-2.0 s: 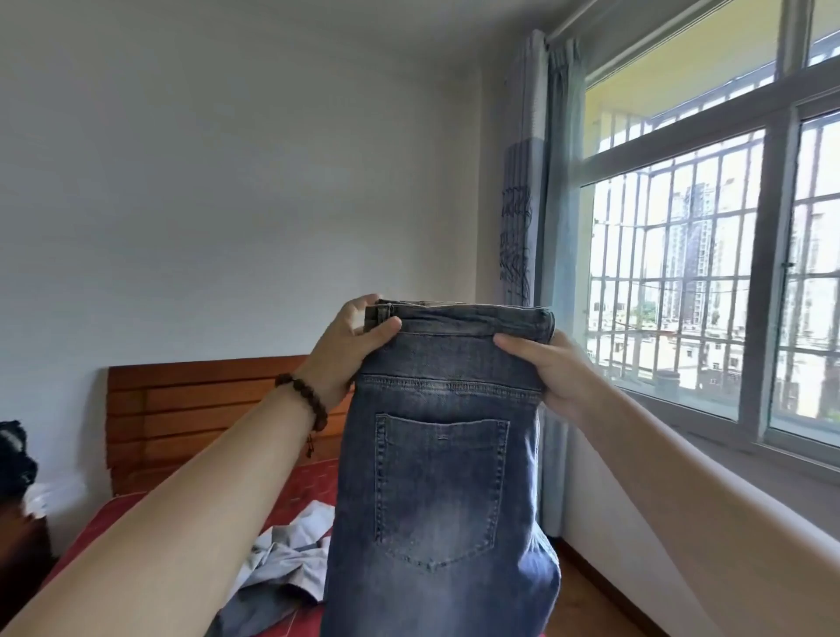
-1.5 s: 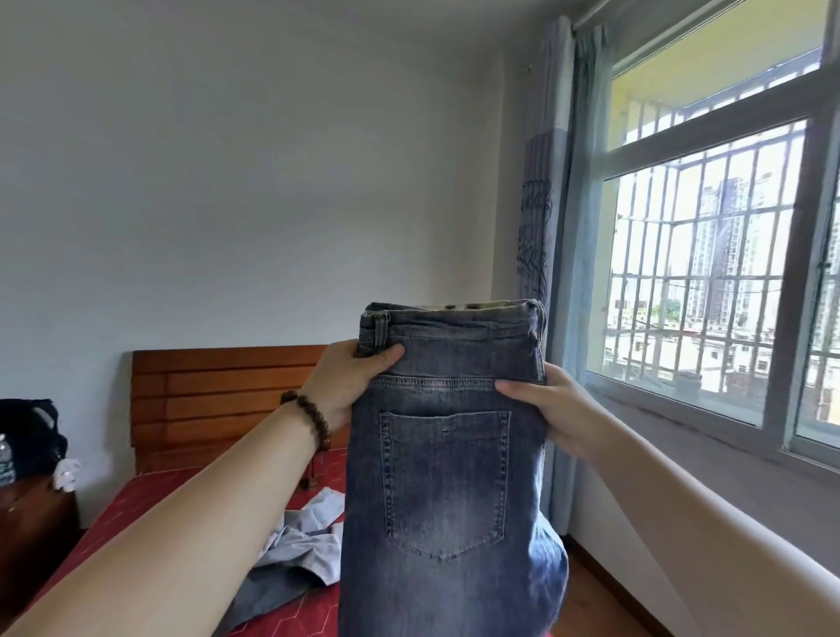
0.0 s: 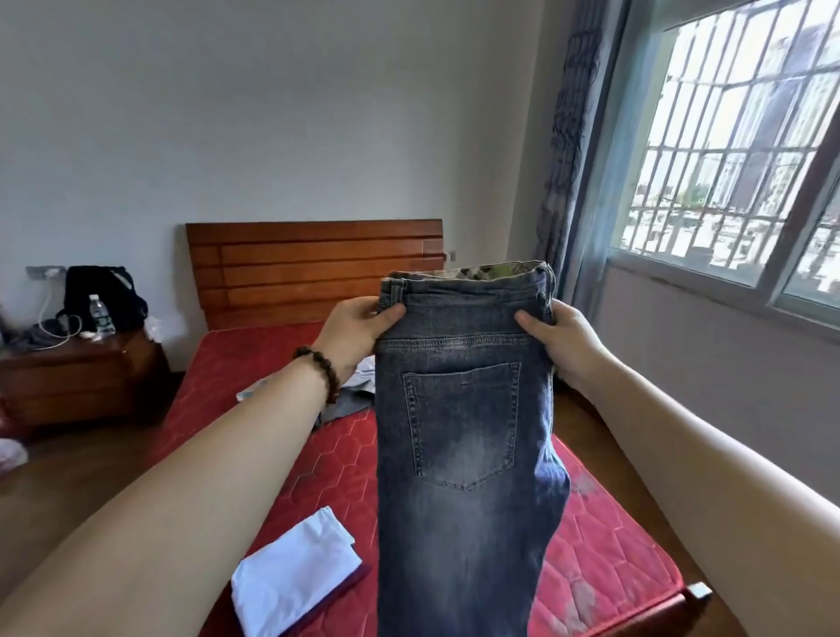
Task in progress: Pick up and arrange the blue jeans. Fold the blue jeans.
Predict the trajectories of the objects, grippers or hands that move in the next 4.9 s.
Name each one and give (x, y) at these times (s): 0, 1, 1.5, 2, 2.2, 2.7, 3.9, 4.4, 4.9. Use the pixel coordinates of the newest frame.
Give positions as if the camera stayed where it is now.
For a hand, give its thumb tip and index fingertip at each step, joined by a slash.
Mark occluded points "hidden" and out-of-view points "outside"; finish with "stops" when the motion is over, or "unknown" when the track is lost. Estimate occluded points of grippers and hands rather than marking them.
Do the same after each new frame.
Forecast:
blue jeans: (466, 486) (443, 443) (426, 464) (427, 476) (427, 480) (426, 487) (427, 526) (426, 543) (424, 547)
left hand: (404, 308)/(407, 312) (409, 375)/(406, 376) (401, 416)/(399, 412) (405, 435)/(392, 431) (406, 454)/(393, 448) (395, 461)/(391, 462) (406, 572)/(401, 577) outside outside
right hand: (513, 315)/(511, 308) (464, 379)/(462, 373) (446, 414)/(445, 409) (443, 433)/(448, 426) (440, 452)/(448, 440) (445, 458)/(453, 446) (410, 590)/(417, 566) outside outside

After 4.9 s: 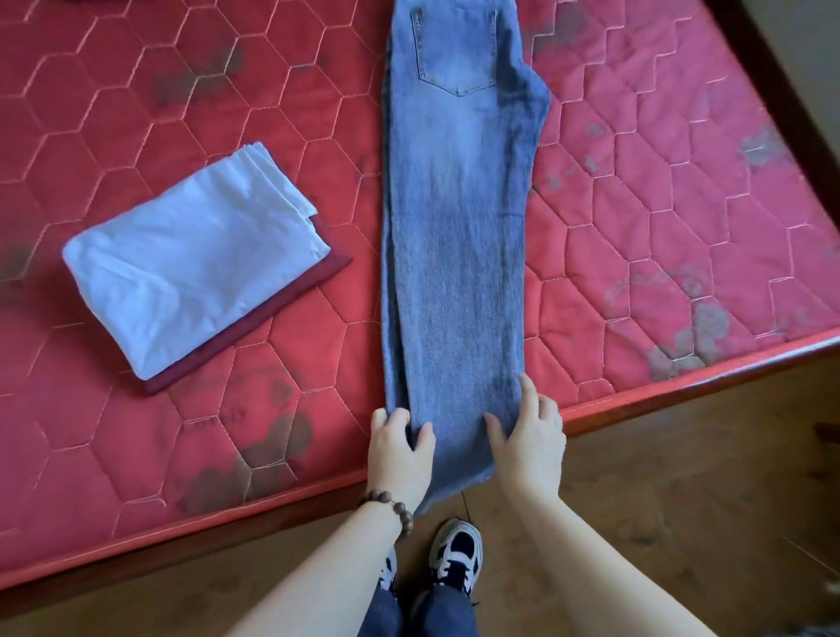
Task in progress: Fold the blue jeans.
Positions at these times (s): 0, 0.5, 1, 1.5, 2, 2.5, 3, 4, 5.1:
blue jeans: (457, 236) (454, 240) (454, 245) (450, 251) (449, 253) (448, 252) (447, 259) (449, 213) (468, 118)
left hand: (425, 422)/(411, 439) (399, 419)/(380, 448) (414, 326)/(408, 336) (382, 291)/(381, 304) (401, 339)/(386, 359) (394, 413)/(398, 434) (409, 482)/(396, 468) (453, 261)/(456, 228) (437, 164)/(419, 126)
right hand: (488, 416)/(521, 380) (476, 432)/(487, 452) (492, 353)/(498, 347) (493, 333)/(492, 346) (489, 351)/(510, 379) (477, 437)/(481, 469) (461, 487)/(461, 484) (465, 262)/(469, 228) (397, 75)/(390, 50)

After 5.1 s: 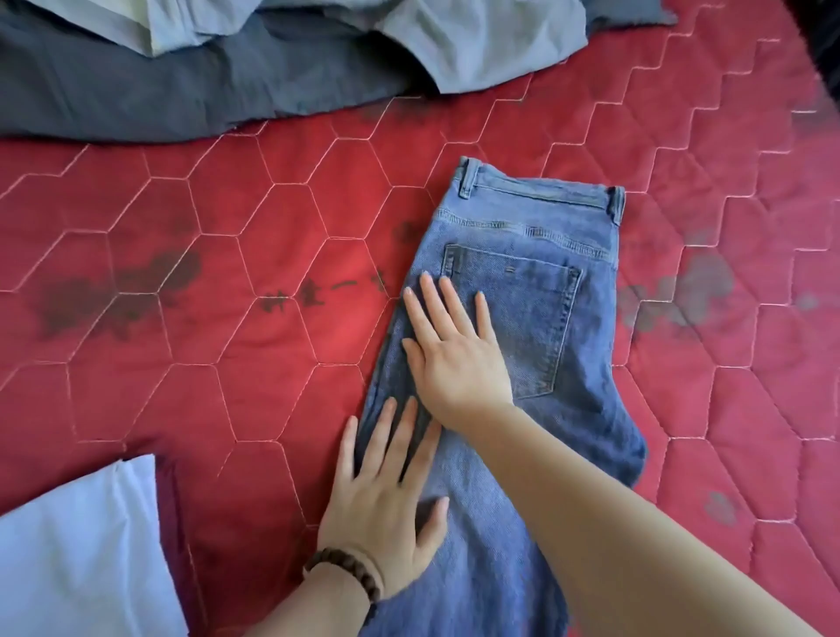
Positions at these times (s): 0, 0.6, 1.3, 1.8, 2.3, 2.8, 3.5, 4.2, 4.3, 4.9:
blue jeans: (505, 440) (490, 433) (450, 543) outside outside outside (464, 566) outside outside outside
left hand: (438, 502)/(427, 420) (437, 503)/(429, 420) (447, 501)/(454, 437) outside outside outside outside outside outside outside
right hand: (410, 336)/(411, 289) (451, 269)/(475, 225) (458, 519)/(476, 460) outside outside outside outside outside outside outside

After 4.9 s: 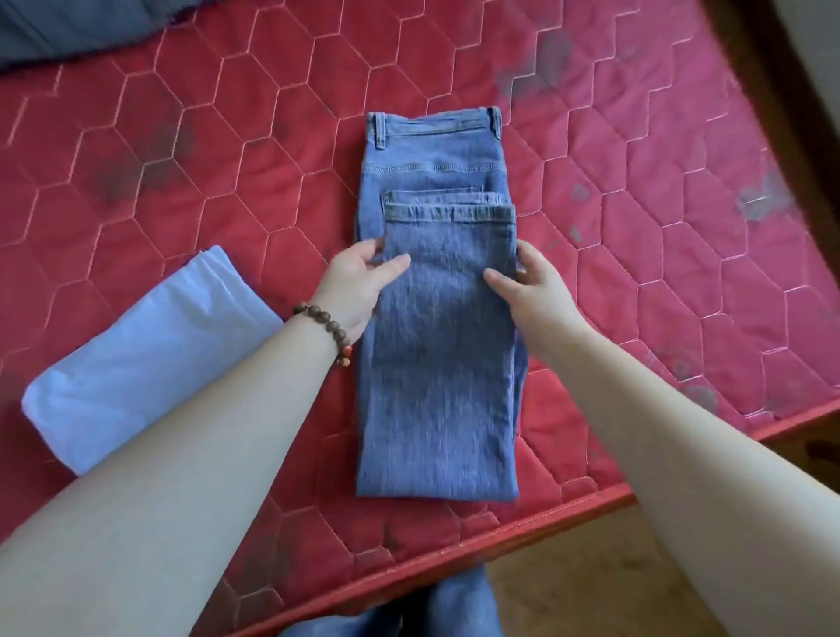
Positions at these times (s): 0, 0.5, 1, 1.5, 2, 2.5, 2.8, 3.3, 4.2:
blue jeans: (440, 315) (435, 301) (438, 287) (439, 288) (437, 278) (441, 288) (441, 286) (440, 290) (439, 306)
left hand: (405, 265)/(408, 249) (388, 247)/(383, 240) (379, 210)/(371, 164) (428, 187)/(427, 148) (426, 191)/(424, 151) (424, 307)/(424, 271) (417, 391)/(415, 344) (422, 408)/(410, 359) (378, 480)/(409, 435)
right hand: (486, 271)/(485, 246) (466, 246)/(483, 240) (471, 201)/(481, 160) (439, 182)/(443, 145) (440, 184)/(444, 146) (436, 303)/(442, 267) (426, 386)/(435, 342) (425, 415)/(437, 366) (509, 481)/(485, 431)

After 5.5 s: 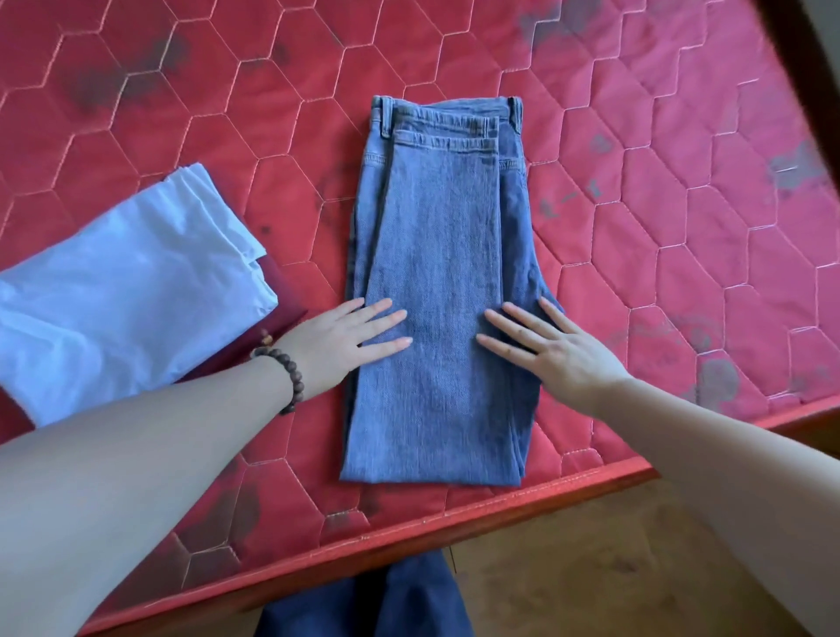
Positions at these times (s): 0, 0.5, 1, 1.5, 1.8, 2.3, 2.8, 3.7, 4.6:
blue jeans: (444, 292) (445, 297) (445, 254) (465, 169) (446, 191) (452, 181) (452, 193) stops
left hand: (346, 330)/(399, 330) (326, 360)/(398, 333) (380, 286)/(402, 263) (378, 154)/(375, 169) (365, 196)/(354, 206) (354, 191)/(333, 177) (428, 202)/(432, 168) (436, 162)/(440, 105) (434, 154)/(438, 114)
right hand: (552, 351)/(482, 332) (550, 365)/(481, 349) (521, 307)/(500, 302) (528, 171)/(526, 172) (505, 190)/(505, 200) (531, 180)/(576, 155) (439, 207)/(446, 169) (479, 158)/(493, 116) (447, 147)/(452, 108)

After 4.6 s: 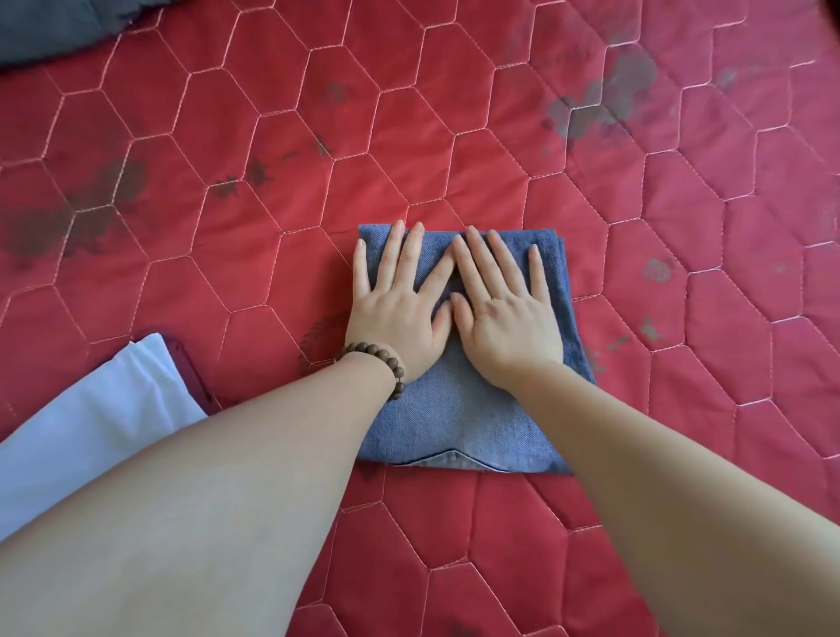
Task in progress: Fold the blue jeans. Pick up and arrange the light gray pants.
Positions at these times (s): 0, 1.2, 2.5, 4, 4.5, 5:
blue jeans: (466, 352) (445, 359) stops
dark gray pants: (66, 26) (66, 26) outside (231, 273) (43, 360) (43, 360)
left hand: (445, 300)/(449, 247) (206, 171)/(116, 123) (209, 201)/(130, 183) (93, 288)/(95, 325) outside unknown
right hand: (462, 295)/(467, 241) (447, 255)/(457, 226) outside (208, 338)/(193, 309) outside/(25, 175) unknown

